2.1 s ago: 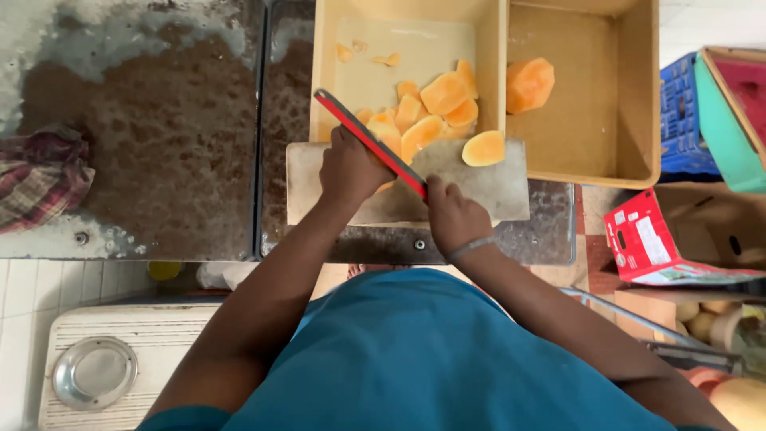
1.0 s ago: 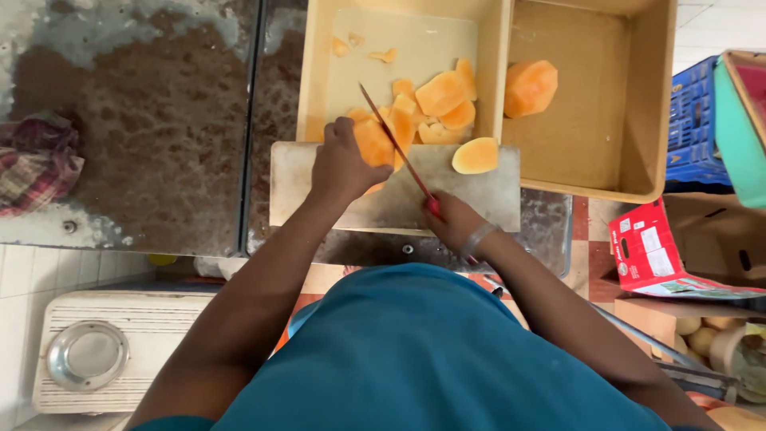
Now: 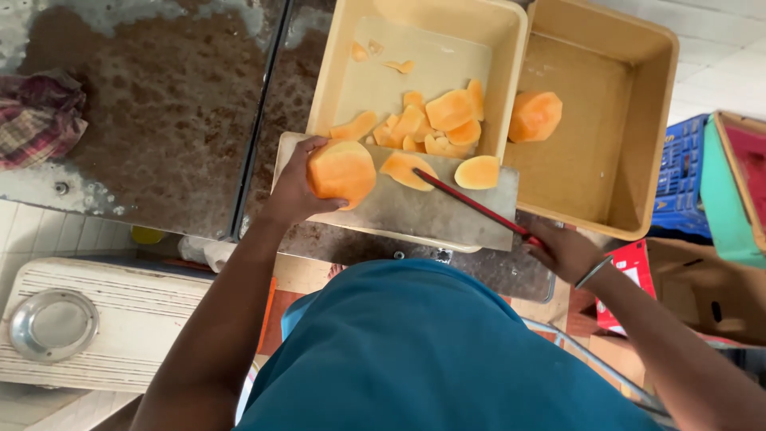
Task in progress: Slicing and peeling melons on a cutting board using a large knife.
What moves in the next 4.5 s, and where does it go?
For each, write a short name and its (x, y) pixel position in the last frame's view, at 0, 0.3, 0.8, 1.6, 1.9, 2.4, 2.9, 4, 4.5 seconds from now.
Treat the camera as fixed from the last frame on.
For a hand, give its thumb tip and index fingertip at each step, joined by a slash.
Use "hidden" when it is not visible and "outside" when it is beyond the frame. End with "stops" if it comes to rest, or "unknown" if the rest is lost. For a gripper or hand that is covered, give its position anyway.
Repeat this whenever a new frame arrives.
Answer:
long red knife: (481, 208) (484, 139) (447, 141) (410, 145) (438, 203) (455, 198) (412, 132) (358, 186) (433, 188)
peeled orange melon: (342, 172) (360, 173) (389, 164) (394, 159) (392, 159) (348, 173) (356, 185) (373, 194) (369, 208)
oval melon rind slice: (476, 172) (476, 158) (446, 146) stops
curved melon peel strip: (407, 170) (414, 100) (393, 101) stops
left hand: (347, 204)/(327, 142) (362, 209)/(350, 141) (406, 195)/(384, 136) (409, 188)/(374, 138) (410, 183)/(373, 136) (349, 197)/(333, 141) (306, 176)/(325, 156) (310, 181)/(371, 167) (334, 178)/(402, 190)
right hand: (527, 249)/(526, 233) (516, 170)/(525, 163) (464, 196)/(463, 183) (434, 194)/(440, 183) (447, 242)/(444, 241) (463, 244)/(459, 236) (404, 176)/(395, 163) (437, 211)/(437, 189) (473, 213)/(475, 192)

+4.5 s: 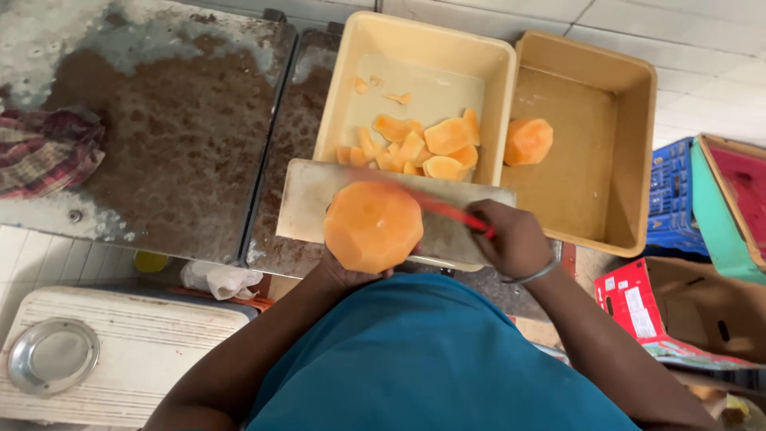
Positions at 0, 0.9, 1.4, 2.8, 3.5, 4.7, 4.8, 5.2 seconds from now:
long red knife: (433, 206) (359, 236) (427, 191) (475, 176) (358, 227) (599, 184) (580, 176) (659, 126)
peeled orange melon: (373, 225) (372, 219) (355, 218) (376, 199) (375, 212) (531, 185) (525, 190) (509, 171)
left hand: (340, 198)/(405, 208) (318, 207)/(400, 196) (299, 211)/(361, 191) (311, 197)/(396, 185) (354, 215)/(384, 209) (416, 203)/(419, 184) (364, 186)/(361, 170) (324, 183)/(293, 156)
right hand: (472, 228)/(473, 208) (443, 241)/(441, 216) (468, 232)/(469, 218) (473, 239)/(471, 232) (443, 236)/(440, 215) (587, 192)/(566, 193) (568, 189)/(556, 184) (636, 170)/(641, 163)

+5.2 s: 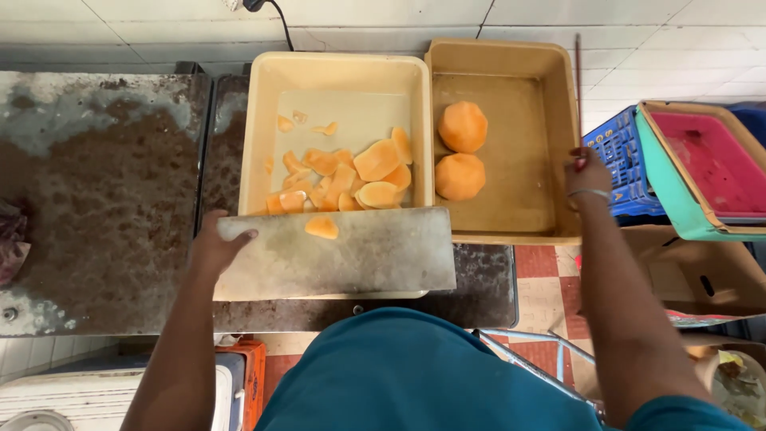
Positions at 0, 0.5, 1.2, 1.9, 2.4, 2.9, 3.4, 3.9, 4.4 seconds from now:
long red knife: (579, 114) (573, 112) (471, 223) outside outside outside outside (629, 339) (430, 221)
pale yellow unpeeled melon: hidden hidden outside outside outside outside outside outside (346, 331)
tan-brown plastic tub: (503, 141) (492, 132) (508, 126) stops
left hand: (256, 233)/(220, 212) (249, 241)/(230, 217) (233, 245)/(238, 246) (540, 371)/(550, 359) outside outside outside (473, 355)/(475, 343) (319, 291)/(312, 263)
right hand: (567, 161)/(571, 152) (556, 153)/(561, 148) (443, 265)/(450, 257) outside outside outside outside (593, 383)/(579, 389) (407, 274)/(401, 286)

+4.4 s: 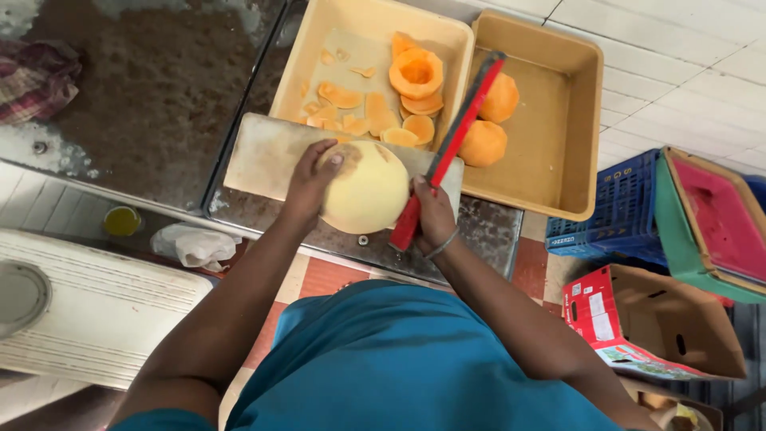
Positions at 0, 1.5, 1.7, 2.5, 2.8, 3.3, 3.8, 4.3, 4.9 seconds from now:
long red knife: (449, 150) (380, 111) (380, 111) (380, 111) (380, 111) (380, 111) (380, 111) (371, 113) (391, 97)
pale yellow unpeeled melon: (361, 187) (380, 111) (377, 107) (374, 86) (373, 103) (368, 132) (371, 143) (347, 143) (308, 142)
hollowed peeled melon: (415, 73) (510, 71) (554, 118) (540, 132) stops
orange melon wedge: (403, 44) (403, 44) (403, 44) (391, 47) (506, 53) (526, 102) (499, 118) (535, 111) (535, 111)
left hand: (343, 159)/(340, 143) (347, 126)/(342, 101) (343, 122)/(339, 98) (342, 118)/(334, 93) (337, 120)/(332, 98) (334, 123)/(330, 102) (352, 142)/(335, 104) (346, 138)/(334, 111) (271, 149)/(271, 123)
right hand: (420, 179)/(410, 190) (517, 77)/(522, 66) (554, 121)/(557, 114) (390, 63)/(389, 45) (492, 64)/(502, 43) (530, 105)/(538, 83) (545, 102)/(519, 90) (423, 122)/(424, 105) (423, 130)/(427, 108)

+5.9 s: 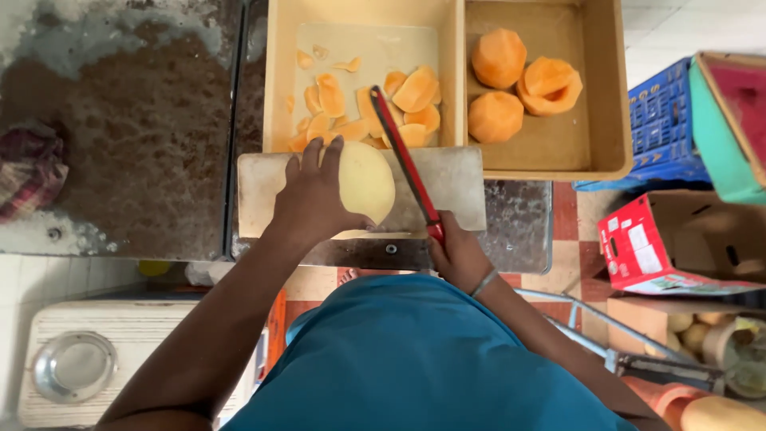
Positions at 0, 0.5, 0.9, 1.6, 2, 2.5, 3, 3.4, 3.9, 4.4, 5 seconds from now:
long red knife: (408, 165) (394, 180) (394, 179) (386, 187) (423, 227) (516, 198) (491, 212) (492, 242) (498, 257) (640, 218) (631, 171)
pale yellow unpeeled melon: (351, 186) (349, 183) (349, 182) (348, 180) (330, 182) (334, 192) (342, 204) (340, 233) (342, 284) (365, 312) (356, 314)
stained white cutting board: (361, 192) (361, 192) (361, 192) (361, 192) (361, 192) (355, 189) (364, 194) (360, 236) (368, 281) (393, 296) (383, 299)
cream plastic tub: (365, 101) (365, 101) (365, 101) (365, 101) (365, 101) (365, 101) (364, 100) (350, 136) (346, 185) (345, 209) (355, 206)
round melon end slice: hidden hidden hidden (386, 164) (396, 174) (431, 118) (402, 117) (397, 151) (391, 190) (398, 207) (403, 211)
left hand: (370, 232)/(338, 138) (367, 217)/(334, 132) (367, 215)/(337, 132) (367, 209)/(335, 130) (346, 210)/(314, 131) (299, 195)/(289, 156) (290, 135)/(273, 136) (272, 184)/(261, 180) (275, 247)/(269, 230) (296, 297)/(284, 284) (289, 279)/(280, 264)
right hand: (429, 236)/(432, 216) (417, 248)/(427, 233) (411, 245)/(423, 233) (395, 233)/(406, 222) (453, 277)/(465, 266) (472, 222)/(469, 230) (459, 224)/(454, 225) (452, 255)/(452, 254) (465, 290)/(461, 286) (585, 223)/(581, 227) (566, 157)/(584, 157)

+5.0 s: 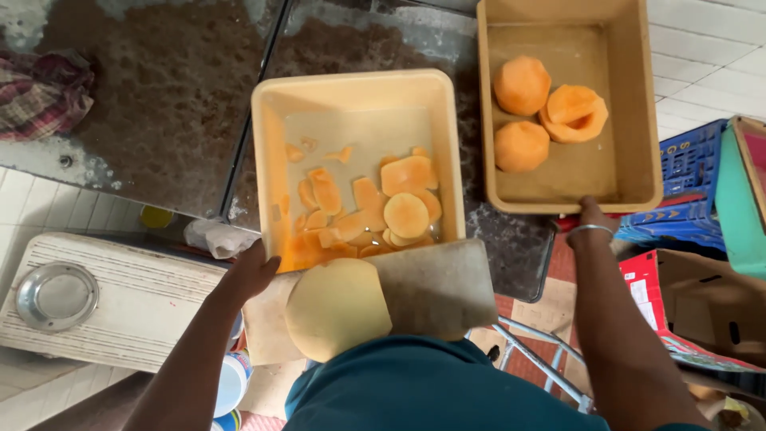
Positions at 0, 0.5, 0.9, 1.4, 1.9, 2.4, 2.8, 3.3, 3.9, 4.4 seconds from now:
long red knife: (646, 225) (679, 129) (665, 94) (605, 83) (420, 19) (573, 160) (594, 322) (631, 333) (690, 232) (683, 138)
peeled orange melon: (522, 146) (542, 155) (539, 133) (515, 106) (340, 51) (310, 48) (310, 48) (310, 48) (310, 48) (293, 86)
peeled orange melon: (522, 85) (497, 112) (485, 103) (468, 87) (289, 43) (212, 21) stops
pale yellow unpeeled melon: (337, 309) (320, 312) (302, 316) (307, 315) (309, 309) (357, 309) (426, 295) (489, 248) (543, 169) (543, 169)
hollowed peeled melon: (573, 114) (558, 91) (539, 70) (506, 46) outside outside outside outside outside (309, 24)
orange melon wedge: (570, 104) (546, 94) (529, 73) (499, 52) outside (257, 17) (257, 17) (257, 17) (257, 17) (261, 36)
stained white cutting board: (369, 300) (352, 310) (333, 313) (342, 317) (346, 313) (384, 313) (438, 301) (482, 262) (521, 185) (528, 178)
cream plastic tub: (360, 201) (360, 204) (347, 204) (355, 202) (359, 199) (404, 201) (471, 201) (520, 171) (540, 89) (549, 83)
tan-brown plastic tub: (570, 98) (544, 95) (527, 80) (485, 53) (292, 4) outside outside outside outside (272, 45)
round melon end slice: (406, 215) (401, 225) (389, 230) (391, 228) (392, 225) (438, 232) (504, 238) (549, 209) (569, 123) (569, 123)
left hand: (278, 259)/(273, 242) (269, 250)/(270, 229) (254, 247)/(252, 231) (258, 251)/(256, 230) (260, 243)/(254, 228) (303, 245)/(295, 226) (370, 231)/(358, 210) (417, 184)/(402, 170) (430, 67)/(406, 41) (328, 151)/(328, 141)
right hand: (583, 197)/(601, 202) (624, 145)/(650, 144) (630, 127)/(637, 128) (581, 105)/(593, 94) (412, 40)/(437, 2) (550, 196)/(553, 206) (578, 338)/(570, 325) (593, 336)/(610, 327) (650, 232)/(659, 231) (625, 194)/(632, 169)

